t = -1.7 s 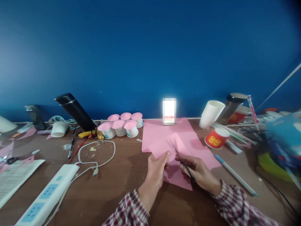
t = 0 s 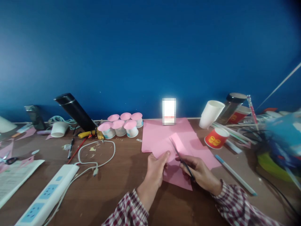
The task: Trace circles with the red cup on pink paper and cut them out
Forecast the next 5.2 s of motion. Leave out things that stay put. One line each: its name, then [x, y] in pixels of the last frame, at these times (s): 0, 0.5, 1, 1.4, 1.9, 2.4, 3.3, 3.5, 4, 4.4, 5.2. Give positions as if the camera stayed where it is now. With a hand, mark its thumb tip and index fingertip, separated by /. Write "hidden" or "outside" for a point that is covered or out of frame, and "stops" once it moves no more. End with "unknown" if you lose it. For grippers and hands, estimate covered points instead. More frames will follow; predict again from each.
black-handled scissors: [181, 159] [181, 159] [182, 158] [183, 157] [184, 156] [184, 160] [184, 157] [184, 156] [184, 156] [186, 153] [186, 153]
small rounded pink paper piece: [164, 149] [163, 149] [165, 149] [168, 152] [167, 153] [164, 149] [168, 153] stops
left hand: [169, 152]/[167, 154] [170, 151]/[167, 156] [172, 153]/[169, 155] [175, 155]/[173, 157] [171, 153]/[167, 154] [167, 150]/[164, 154] [172, 154]/[170, 155] [172, 154]/[169, 154] [172, 154]/[169, 154] [173, 154]/[173, 156] [171, 154]/[172, 155]
right hand: [179, 164]/[176, 161] [180, 163]/[177, 161] [183, 161]/[179, 162] [184, 160]/[181, 160] [185, 159]/[181, 158] [185, 161]/[178, 161] [186, 159]/[182, 160] [186, 158]/[181, 158] [186, 158]/[181, 159] [187, 156]/[181, 155] [188, 154]/[182, 154]

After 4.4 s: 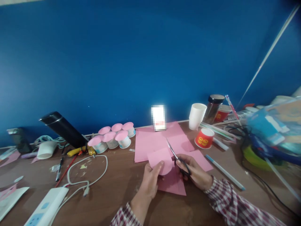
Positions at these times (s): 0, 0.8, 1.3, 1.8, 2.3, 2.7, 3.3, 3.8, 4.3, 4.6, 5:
small rounded pink paper piece: [160, 160] [160, 160] [155, 158] [157, 159] [158, 160] [160, 164] [161, 167] stops
left hand: [164, 160]/[164, 162] [161, 160]/[163, 162] [157, 158]/[159, 158] [158, 161]/[163, 156] [158, 162]/[163, 159] [163, 164]/[172, 157] [164, 168]/[172, 162] stops
right hand: [176, 160]/[172, 160] [178, 158]/[173, 159] [180, 158]/[172, 160] [180, 159]/[172, 160] [180, 159]/[173, 160] [179, 160]/[171, 159] [176, 161]/[169, 163] stops

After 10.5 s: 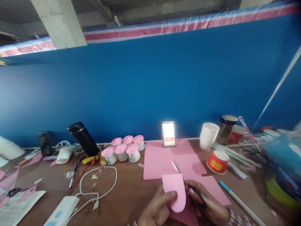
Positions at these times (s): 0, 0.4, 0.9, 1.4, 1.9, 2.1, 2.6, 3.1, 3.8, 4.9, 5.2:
black-handled scissors: [185, 182] [185, 182] [185, 184] [188, 180] [191, 184] [189, 184] [187, 185] [185, 201] [181, 201] [183, 187] [182, 187]
small rounded pink paper piece: [174, 191] [174, 190] [172, 184] [171, 183] [168, 179] [166, 178] [167, 178] [172, 183] [169, 180] [163, 171] [163, 171]
left hand: [177, 195]/[185, 188] [178, 196]/[184, 188] [177, 192]/[181, 184] [176, 190]/[177, 183] [173, 185]/[171, 183] [171, 183]/[168, 179] [168, 180]/[164, 182] [175, 188]/[178, 189] [172, 184]/[172, 186] [167, 177]/[166, 176] [167, 176]/[165, 177]
right hand: [188, 189]/[178, 185] [189, 190]/[179, 186] [189, 189]/[181, 184] [191, 185]/[188, 182] [186, 187]/[188, 187] [185, 186]/[187, 186] [185, 189]/[189, 189] [178, 204]/[186, 198] [182, 204]/[181, 196] [180, 195]/[179, 180] [179, 196]/[177, 182]

